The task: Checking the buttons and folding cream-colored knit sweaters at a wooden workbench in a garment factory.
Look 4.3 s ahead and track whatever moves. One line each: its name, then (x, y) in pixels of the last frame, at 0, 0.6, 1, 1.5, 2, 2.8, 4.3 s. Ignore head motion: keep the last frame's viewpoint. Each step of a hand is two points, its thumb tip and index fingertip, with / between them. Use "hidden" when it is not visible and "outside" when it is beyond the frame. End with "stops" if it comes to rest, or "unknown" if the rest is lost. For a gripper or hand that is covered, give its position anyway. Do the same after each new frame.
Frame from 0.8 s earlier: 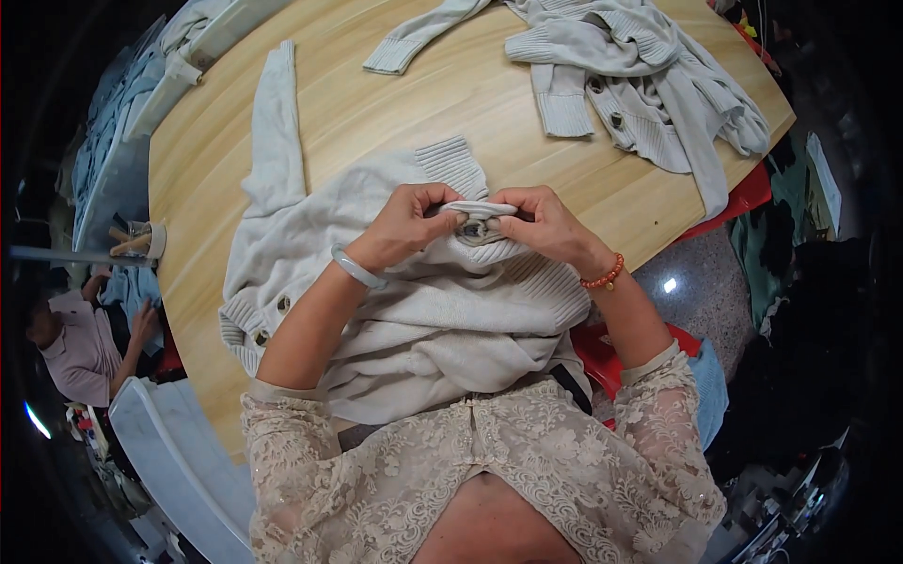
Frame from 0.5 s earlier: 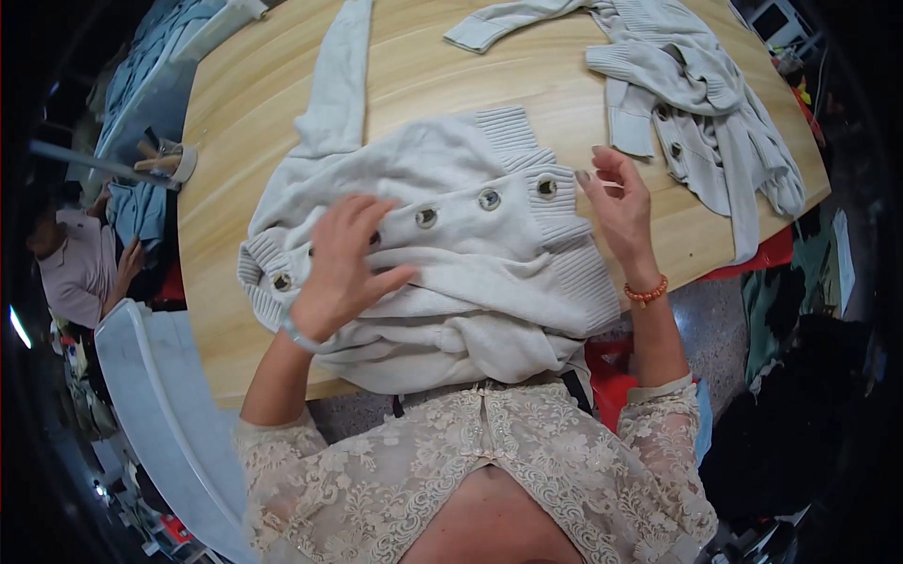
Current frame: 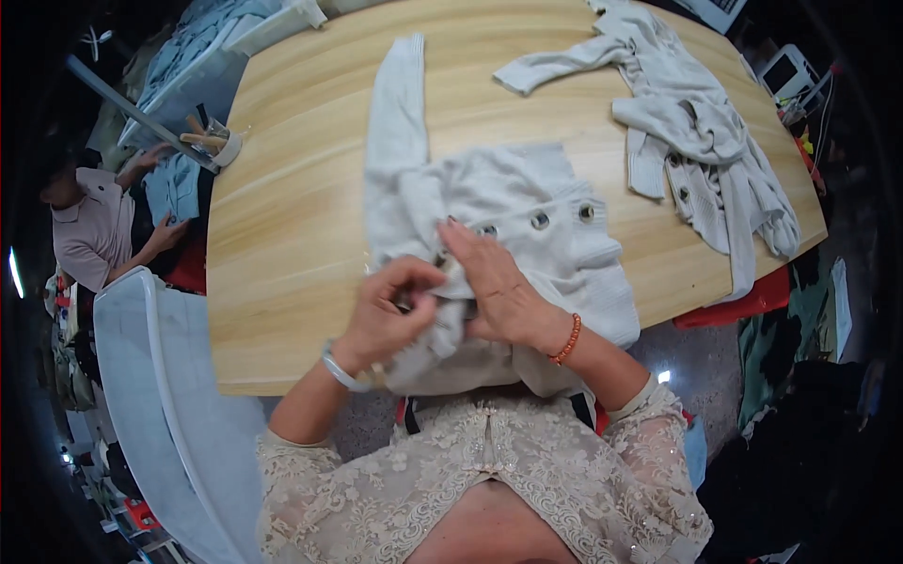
cream knit sweater with buttons: (487, 261) (698, 266) (599, 355) outside outside stops
cream knit sweater with buttons: (663, 85) (663, 85) (663, 85) (663, 85) (699, 84) (738, 89) (569, 33)
cream knit sweater with buttons: (720, 204) (720, 204) (720, 204) (720, 204) (720, 204) (732, 187) (707, 150)
left hand: (423, 301)/(435, 289) (612, 413)/(649, 326) (623, 404)/(628, 396) outside (553, 142)/(568, 96) (677, 116)/(675, 105) (476, 84)/(483, 80)
right hand: (458, 318)/(447, 226) (692, 234)/(696, 194) (625, 284)/(621, 270) (628, 206)/(620, 199) (675, 151)/(697, 137) (663, 200)/(669, 183) (612, 42)/(604, 28)

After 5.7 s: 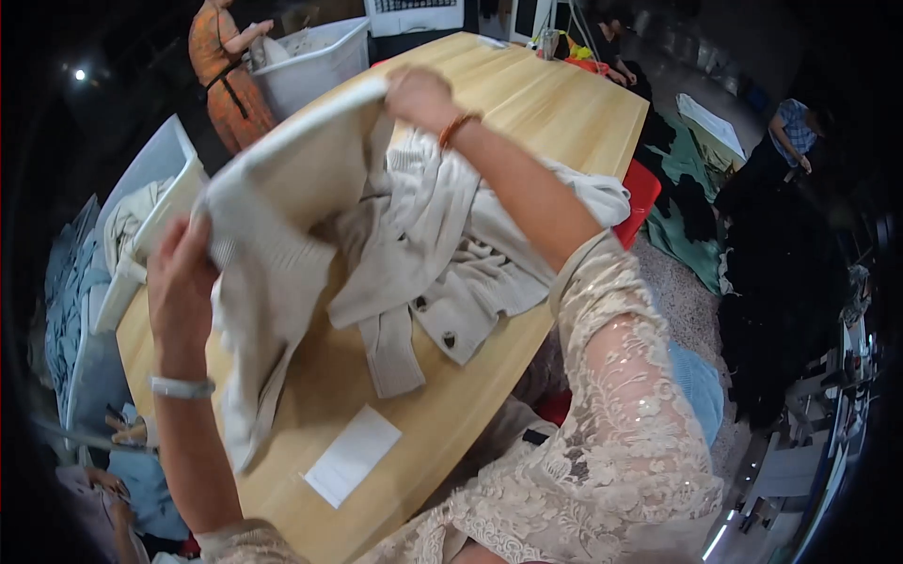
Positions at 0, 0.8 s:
cream knit sweater with buttons: (282, 226) (292, 420)
left hand: (189, 219)/(199, 227) (277, 518)/(245, 507)
right hand: (380, 101)/(384, 91) (301, 365)/(284, 348)

